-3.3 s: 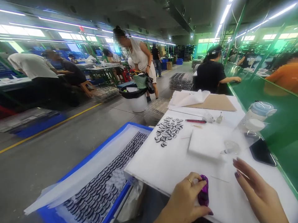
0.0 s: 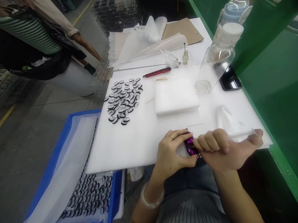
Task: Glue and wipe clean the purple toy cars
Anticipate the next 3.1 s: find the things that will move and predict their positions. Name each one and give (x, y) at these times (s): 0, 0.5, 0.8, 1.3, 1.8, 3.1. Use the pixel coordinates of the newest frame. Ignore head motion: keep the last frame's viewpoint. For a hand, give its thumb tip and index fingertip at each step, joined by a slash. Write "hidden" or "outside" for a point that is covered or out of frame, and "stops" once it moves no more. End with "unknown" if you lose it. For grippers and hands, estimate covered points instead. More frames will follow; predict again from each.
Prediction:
clear glue syringe: (231, 138) (232, 144) (236, 156) (235, 162) (192, 90) (193, 93)
white wiping cloth: (230, 120) (230, 120) (230, 120) (230, 120) (230, 120) (269, 67)
right hand: (260, 129)/(227, 150) (271, 140)/(227, 155) (224, 148)/(227, 163) (293, 182)/(225, 167) (217, 69)/(193, 94) outside

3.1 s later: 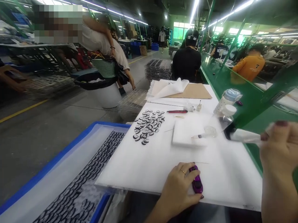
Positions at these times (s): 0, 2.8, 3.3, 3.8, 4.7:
purple toy car: (196, 180) (196, 174) stops
white wiping cloth: (249, 136) (258, 111) (257, 141) (257, 173) (195, 173)
left hand: (201, 198)/(200, 174) (88, 199)/(82, 206) (70, 183)/(61, 182) (194, 174)/(197, 173) (191, 176)/(192, 173)
right hand: (282, 121)/(270, 130) (245, 114)/(256, 104) unknown

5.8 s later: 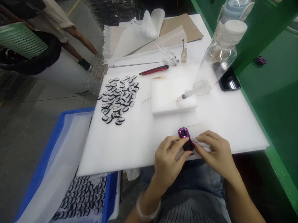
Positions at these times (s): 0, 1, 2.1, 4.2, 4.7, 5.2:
white wiping cloth: (201, 144) (200, 145) (199, 143) (243, 134) stops
left hand: (190, 149)/(188, 138) (188, 151)/(191, 133) (186, 148)/(190, 134) (178, 141)/(182, 136) (178, 140)/(183, 135) (183, 146)/(186, 135)
right hand: (195, 143)/(194, 141) (195, 142)/(195, 145) (191, 140)/(194, 143) (272, 100)/(275, 95) unknown

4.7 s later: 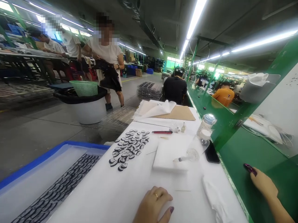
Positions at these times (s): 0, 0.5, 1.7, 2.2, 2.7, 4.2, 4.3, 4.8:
clear glue syringe: (184, 159) (184, 159) (205, 204) (202, 202) (201, 208) hidden (183, 160) (185, 159)
left hand: (166, 208)/(172, 202) (170, 219)/(176, 202) outside/(175, 206) outside/(174, 203) outside/(174, 202) outside/(175, 204) outside/(175, 205) outside/(174, 207)

